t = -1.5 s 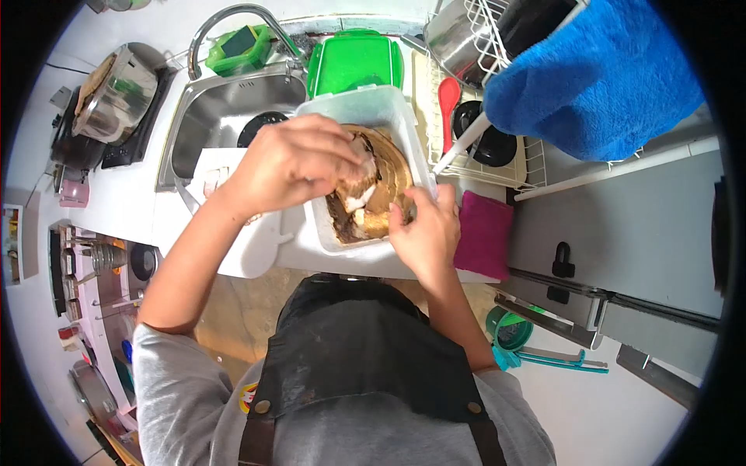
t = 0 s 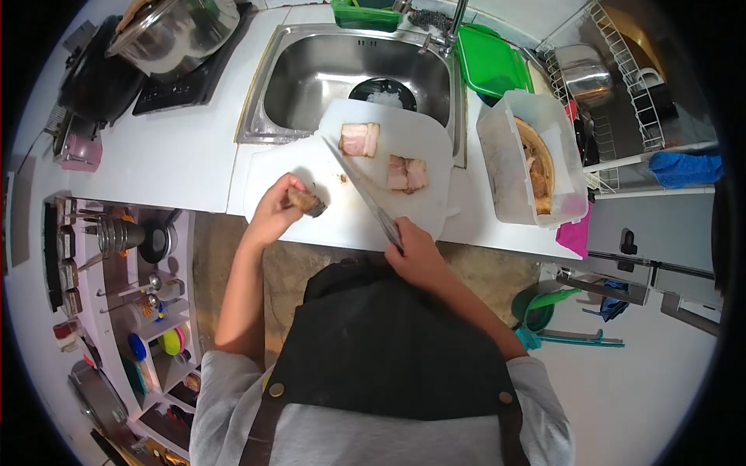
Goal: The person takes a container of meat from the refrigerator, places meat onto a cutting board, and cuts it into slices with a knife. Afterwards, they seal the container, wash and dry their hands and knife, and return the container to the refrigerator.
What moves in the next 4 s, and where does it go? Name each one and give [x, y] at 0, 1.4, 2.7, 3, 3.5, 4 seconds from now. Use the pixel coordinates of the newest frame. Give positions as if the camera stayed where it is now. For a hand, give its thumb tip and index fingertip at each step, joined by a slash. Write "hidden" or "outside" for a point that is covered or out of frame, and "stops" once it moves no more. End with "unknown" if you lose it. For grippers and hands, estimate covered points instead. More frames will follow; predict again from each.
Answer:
steel kitchen knife: [371, 200] [341, 245] [347, 232] [358, 238] [343, 221] [354, 213]
browned chunk of pork: [305, 202] [317, 210] [327, 195] stops
left hand: [298, 210]/[303, 189] [297, 206]/[296, 203] [312, 198]/[312, 200] [313, 197]/[313, 197] [315, 199]/[316, 198] [324, 194]/[318, 197]
right hand: [389, 240]/[393, 223] [382, 283]/[386, 271] [387, 273]/[390, 265] [395, 275]/[403, 273] [383, 257]/[388, 251] [390, 244]/[394, 238]

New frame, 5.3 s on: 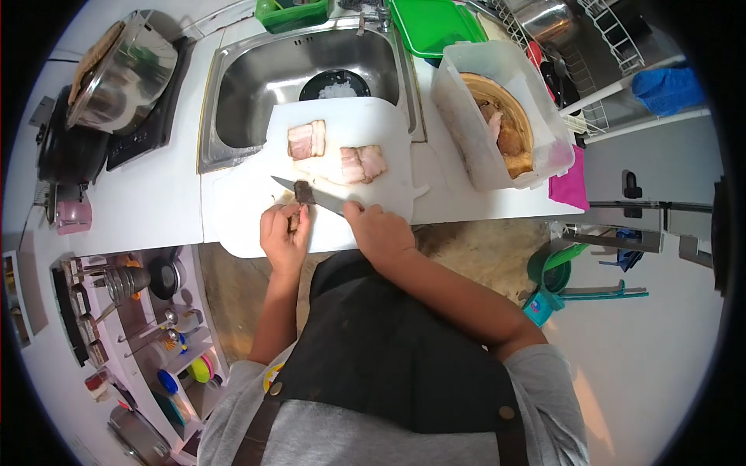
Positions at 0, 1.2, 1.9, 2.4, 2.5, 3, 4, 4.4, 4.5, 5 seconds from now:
steel kitchen knife: [324, 199] [397, 196] [339, 200] [325, 214] [314, 214] [318, 242] [311, 255] [297, 239] [293, 235] [313, 243]
browned chunk of pork: [296, 213] [303, 220] [296, 203] [279, 207] [279, 210] [283, 217] [288, 218] [287, 219] [286, 218] [294, 221]
left hand: [303, 208]/[294, 205] [478, 96]/[488, 67] [312, 207]/[281, 182] [270, 197]/[272, 188] [274, 203]/[270, 193] [272, 223]/[271, 216] [274, 217]/[270, 217] [272, 217]/[270, 215] [272, 216]/[269, 217] [277, 217]/[275, 217]
right hand: [365, 218]/[365, 209] [422, 235]/[430, 215] [361, 235]/[360, 223] [356, 246]/[353, 229] [352, 250]/[349, 231] [367, 275]/[363, 253] [348, 291]/[355, 281] [335, 279]/[340, 272] [332, 275]/[337, 267] [352, 277]/[356, 269]

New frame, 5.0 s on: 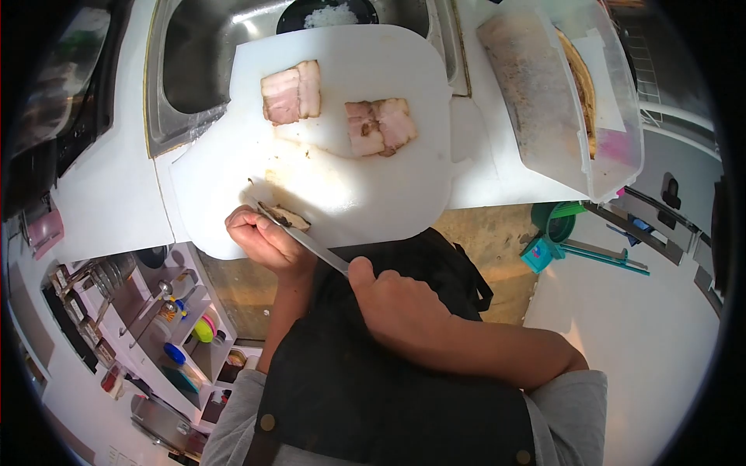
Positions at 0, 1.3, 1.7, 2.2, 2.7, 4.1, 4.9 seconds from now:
steel kitchen knife: [315, 247] [318, 237] [333, 202] [356, 205] [361, 203] [348, 256] [356, 209]
thin pork slice: hidden hidden [297, 170] [305, 172] [300, 169] [276, 125] [269, 94]
left hand: [260, 215]/[257, 212] [255, 218]/[252, 211] [275, 202]/[271, 191] [305, 176]/[300, 161] [307, 196]/[312, 169] [276, 139]/[288, 128] [296, 223]/[291, 171]
right hand: [373, 292]/[376, 280] [369, 271]/[368, 257] [370, 253]/[374, 237] [421, 226]/[414, 206] [431, 227]/[426, 204] [428, 268]/[422, 259] [407, 260]/[413, 247]

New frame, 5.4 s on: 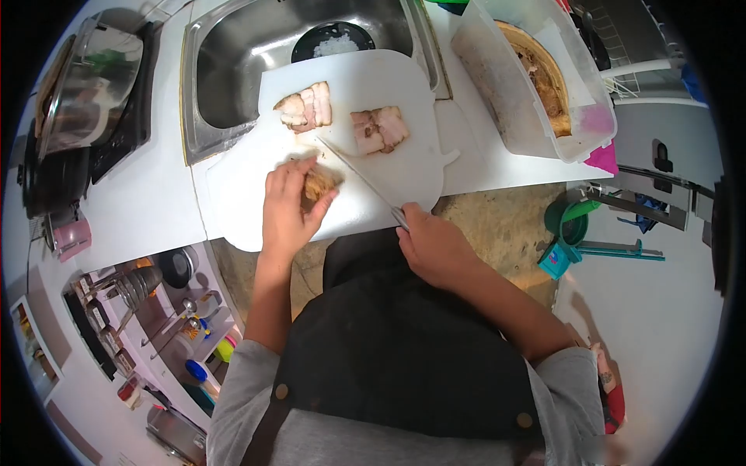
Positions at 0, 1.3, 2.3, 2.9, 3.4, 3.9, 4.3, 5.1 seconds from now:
steel kitchen knife: [368, 186] [342, 218] [331, 209] [329, 208] [338, 221] [325, 208] [320, 201] [322, 182]
browned chunk of pork: [318, 184] [315, 170] [313, 165] [316, 164] [313, 164] [316, 161] [320, 158] [332, 145]
left hand: [330, 187]/[310, 157] [287, 176]/[287, 172] [287, 177]/[286, 174] [285, 178]/[287, 175] [284, 181]/[287, 176] [285, 179]/[288, 175] [287, 176]/[289, 173] [292, 163]/[292, 161]
right hand: [401, 229]/[412, 220] [387, 263]/[398, 258] [367, 256]/[385, 251] [365, 254]/[380, 251] [369, 266]/[387, 261] [367, 257]/[375, 250] [363, 251]/[368, 242] [362, 222]/[366, 216]

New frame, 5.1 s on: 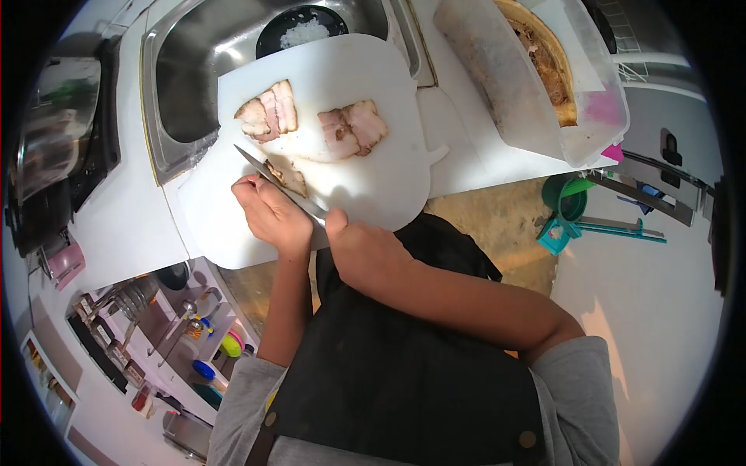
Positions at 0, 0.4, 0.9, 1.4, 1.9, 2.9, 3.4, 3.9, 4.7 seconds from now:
steel kitchen knife: [294, 195] [303, 192] [300, 184] [293, 178] [311, 179] [315, 211] [310, 219] [327, 187] [329, 193]
browned chunk of pork: [280, 183] [290, 185] [280, 188] [286, 208] [286, 238] stops
thin pork slice: hidden [300, 175] [300, 175] [300, 175] [300, 175] [299, 203] [286, 188] [290, 176] [338, 148]
left hand: [257, 179]/[259, 175] [268, 174]/[268, 171] [272, 176]/[266, 174] [292, 187]/[278, 184] [281, 203]/[247, 199] [286, 208]/[288, 203] [276, 174]/[268, 178] [291, 183]/[280, 180] [325, 141]/[328, 130]
right hand: [341, 235]/[345, 227] [358, 230]/[361, 222] [344, 214]/[347, 204] [335, 197]/[345, 190] [363, 210]/[375, 199] [362, 218]/[360, 212] [367, 217]/[361, 207] [375, 195]/[386, 180] [364, 219]/[381, 199]

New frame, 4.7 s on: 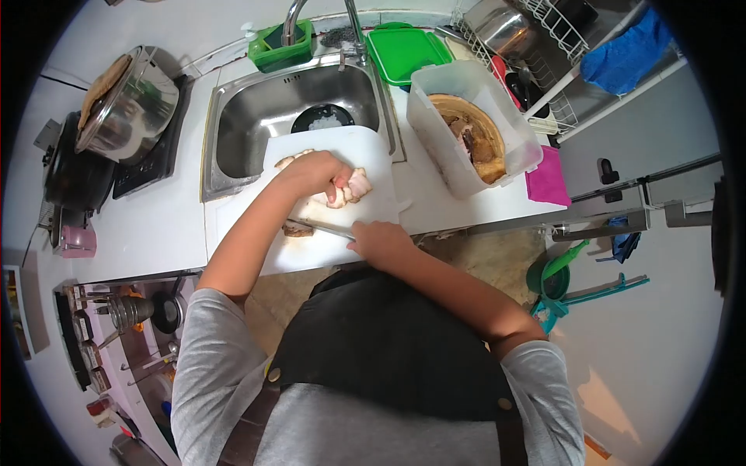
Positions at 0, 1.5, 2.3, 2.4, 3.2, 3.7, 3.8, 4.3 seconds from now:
translucent plastic container: [473, 128] [473, 128] [473, 128] [473, 128] [473, 128] [479, 140] [480, 143] [487, 157]
green container lid: [408, 54] [408, 54] [412, 46] [420, 39] [478, 121] [479, 125] [483, 131] [488, 145]
steel kitchen knife: [329, 228] [319, 219] [314, 215] stops
left hand: [331, 189]/[334, 181] [292, 149]/[292, 153] [279, 203]/[270, 193] [293, 186]/[287, 176] [447, 116]/[416, 91] [455, 130]/[422, 101] [456, 135]/[425, 106] [459, 172]/[429, 137]
right hand: [351, 246]/[364, 235] [357, 234]/[340, 209] [383, 31]/[388, 36] [392, 9]/[399, 15] [526, 111]/[536, 124] [525, 125]/[522, 136] [529, 133]/[527, 144] [462, 76]/[470, 71]

